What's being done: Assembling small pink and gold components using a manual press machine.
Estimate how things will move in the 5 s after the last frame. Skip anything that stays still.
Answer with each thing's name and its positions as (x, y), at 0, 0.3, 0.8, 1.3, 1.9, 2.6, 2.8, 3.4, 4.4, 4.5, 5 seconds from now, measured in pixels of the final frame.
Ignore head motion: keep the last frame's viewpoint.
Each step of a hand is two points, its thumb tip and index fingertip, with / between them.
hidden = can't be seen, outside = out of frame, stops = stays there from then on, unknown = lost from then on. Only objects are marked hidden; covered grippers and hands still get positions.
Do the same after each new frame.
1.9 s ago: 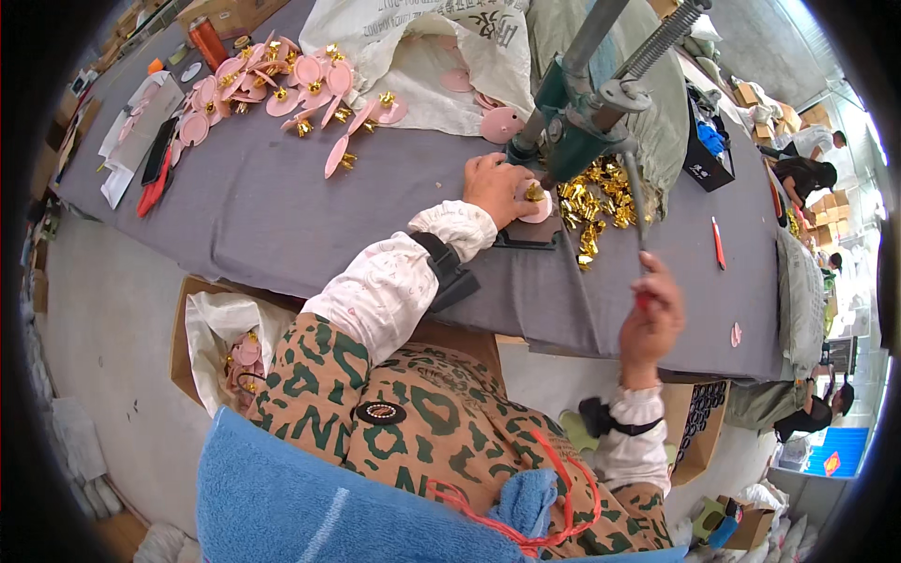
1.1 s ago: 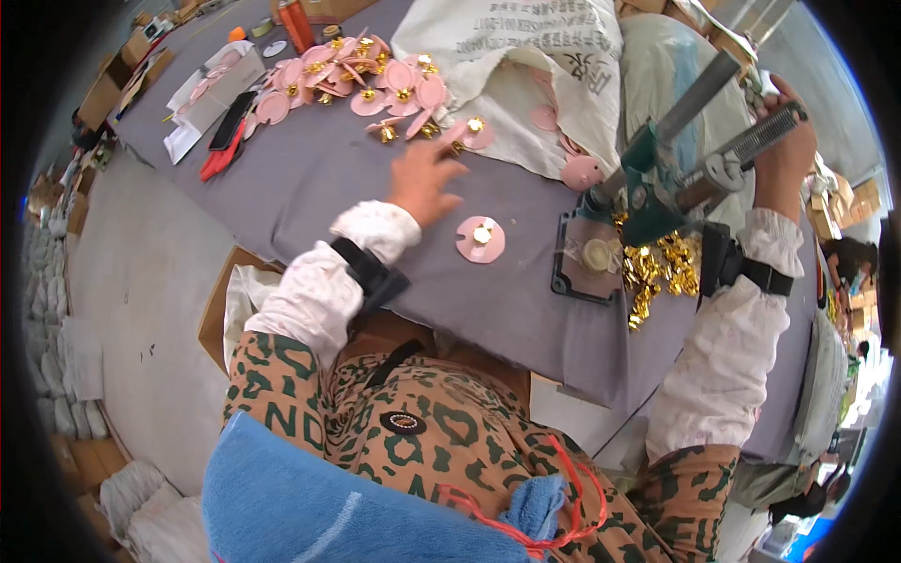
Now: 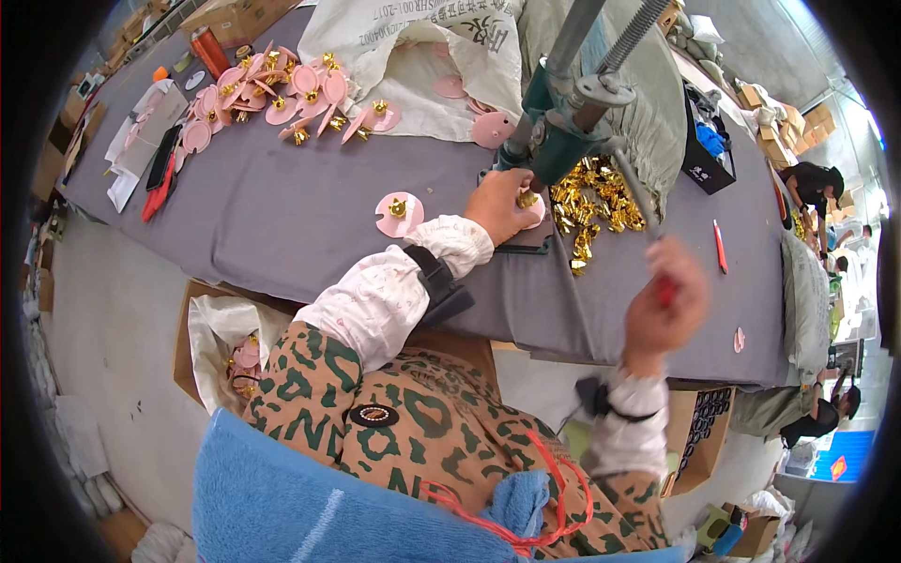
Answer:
press lever with red knob: (664, 290) (710, 239) (679, 26) (676, 18) (679, 21) (691, 28) (728, 144) (716, 62) (695, 40) (685, 35) (712, 246)
pink lid with gold knob: (398, 214) (398, 214) (405, 219) (235, 304) hidden hidden hidden hidden hidden hidden hidden
pink lid with gold knob: (528, 208) (528, 206) (407, 208) (232, 297) hidden hidden hidden hidden hidden hidden hidden
pink lid with gold knob: (294, 131) (294, 131) (294, 131) (294, 131) (292, 132) (534, 207) (524, 206) (527, 205) (446, 205) stops
pink lid with gold knob: (355, 125) (355, 125) (355, 125) (355, 125) (355, 125) (355, 125) (355, 125) (355, 125) (535, 208) stops
left hand: (533, 212)/(525, 180) (533, 212)/(525, 185) (422, 215)/(417, 193) (232, 306)/(223, 292) (294, 139)/(296, 130) (540, 217)/(533, 192) (532, 214)/(523, 186) (532, 212)/(529, 178) (530, 209)/(523, 186) (526, 209)/(519, 185) (532, 208)/(524, 156)
right hand: (687, 290)/(667, 265) (733, 233)/(704, 229) (673, 20)/(665, 5) (672, 13)/(665, 0) (688, 5)/outside (690, 16)/outside (751, 135)/(744, 108) (728, 43)/(706, 21) (690, 8)/(680, 3) (684, 4)/outside (724, 225)/(709, 204)

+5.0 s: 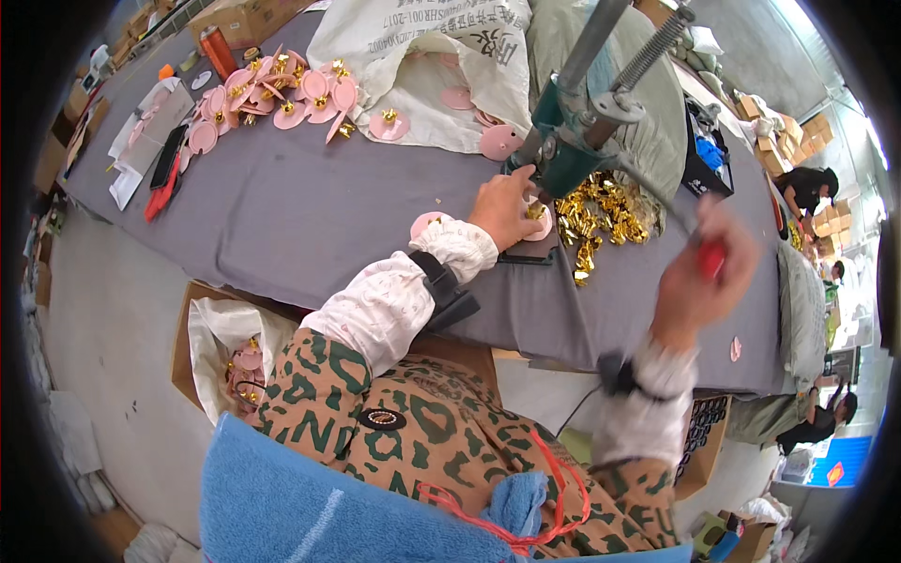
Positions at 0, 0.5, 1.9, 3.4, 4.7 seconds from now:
press lever with red knob: (711, 259) (713, 75) (688, 40) (726, 100) (695, 47)
pink lid with gold knob: (336, 127) (336, 127) (344, 128) (532, 220) hidden
pink lid with gold knob: (389, 125) (389, 125) (389, 125) (389, 125) (531, 218)
left hand: (536, 220)/(529, 168) (532, 217)/(525, 173) (338, 136)/(347, 120) (532, 227)/(536, 203) (524, 220)/(519, 189)
right hand: (722, 239)/(709, 219) (719, 59)/(709, 42) (678, 25)/(673, 8) (732, 79)/(716, 61) (693, 21)/(683, 9)

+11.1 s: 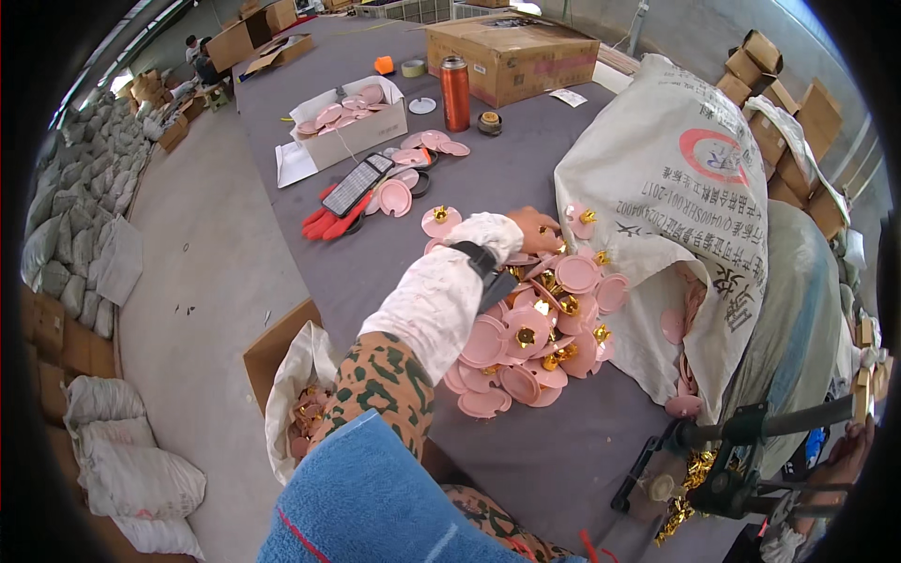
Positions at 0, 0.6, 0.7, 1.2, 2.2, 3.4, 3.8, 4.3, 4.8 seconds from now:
press lever with red knob: hidden hidden hidden (855, 440) (857, 413) (852, 443) stops
pile of pink lids with gold knobs: (532, 321) (526, 314) (526, 314) (526, 314) (534, 319) (525, 345) (527, 343) (540, 372) (533, 364)
left hand: (555, 244)/(550, 226) (446, 200)/(436, 177) (420, 198)/(411, 180) (558, 217)/(560, 204) (551, 288)/(547, 277) (488, 338)/(513, 328) (523, 396)/(513, 350) (530, 409)/(523, 372) (534, 411)/(531, 378)

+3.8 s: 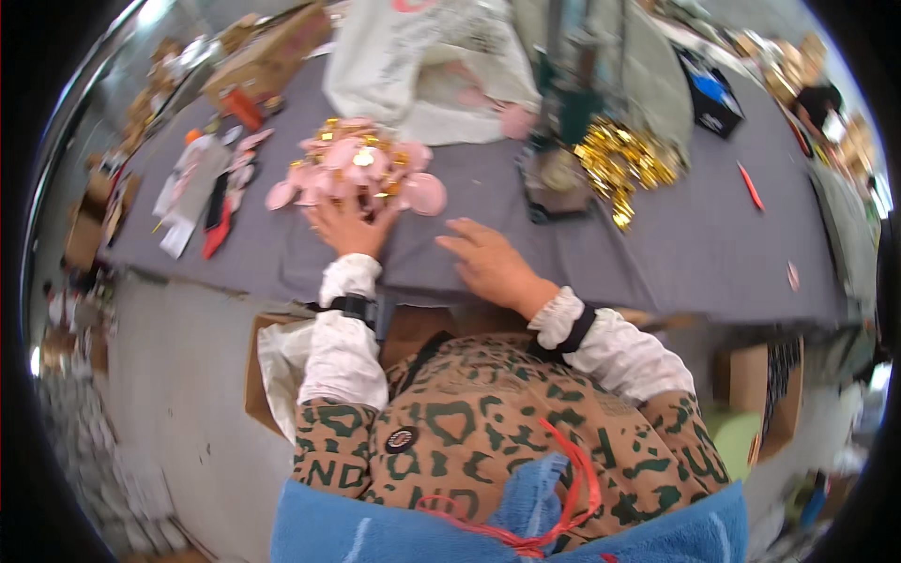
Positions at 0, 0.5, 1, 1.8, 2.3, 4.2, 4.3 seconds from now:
tan plastic stool: (641, 318) (641, 318) (630, 328) (621, 321) (623, 323) hidden hidden
left hand: (393, 211)/(348, 179) (403, 212)/(361, 181) (410, 214)/(377, 186) (397, 223)/(366, 200) (389, 223)/(363, 198) (544, 238)/(521, 180) (542, 237)/(518, 178)
right hand: (463, 268)/(446, 243) (618, 353)/(632, 341) (617, 328)/(630, 308) (585, 306)/(593, 283) (597, 288)/(600, 273) (547, 214)/(593, 168) (544, 215)/(590, 168)

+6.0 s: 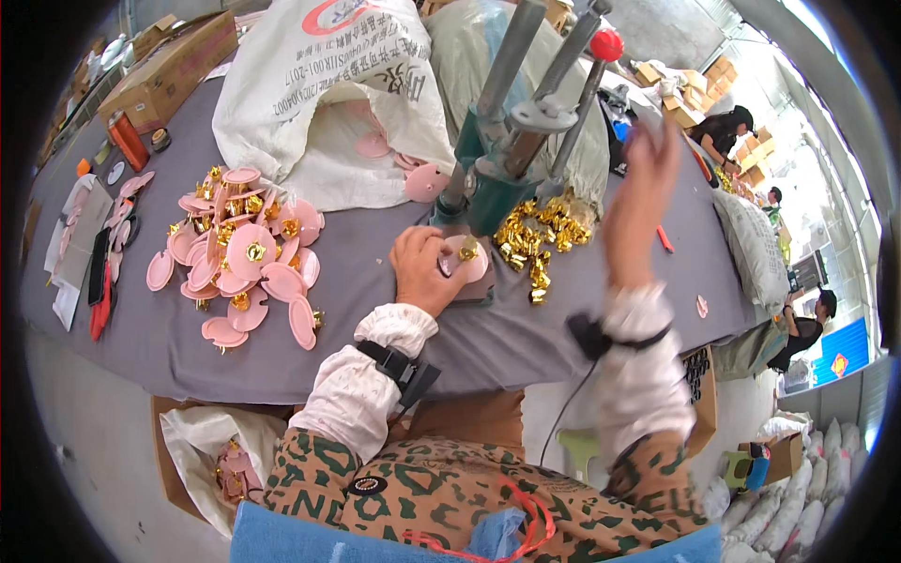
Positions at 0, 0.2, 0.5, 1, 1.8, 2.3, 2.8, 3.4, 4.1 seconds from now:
press lever with red knob: (605, 45) (620, 44) (690, 235) (681, 123) (624, 35) (635, 41) (675, 105) (643, 50) (630, 43)
pink lid with gold knob: (303, 321) (303, 321) (303, 321) (303, 321) (303, 321) (460, 259) (474, 249) (467, 252) (367, 312)
pink lid with gold knob: hidden hidden hidden hidden hidden (297, 270) (297, 270) (297, 270) (304, 320)
left hand: (466, 264)/(452, 251) (480, 262)/(461, 244) (475, 261)/(454, 241) (483, 250)/(463, 211) (300, 368)/(283, 335) (456, 262)/(450, 244) (476, 256)/(460, 235) (469, 252)/(454, 216) (320, 357)/(309, 339)
right hand: (640, 142)/(658, 121) (620, 17)/(606, 12) (708, 209)/(686, 174) (701, 96)/(679, 78) (625, 16)/(610, 6) (649, 30)/(633, 24) (685, 91)/(665, 65) (648, 29)/(629, 13) (631, 15)/(614, 1)

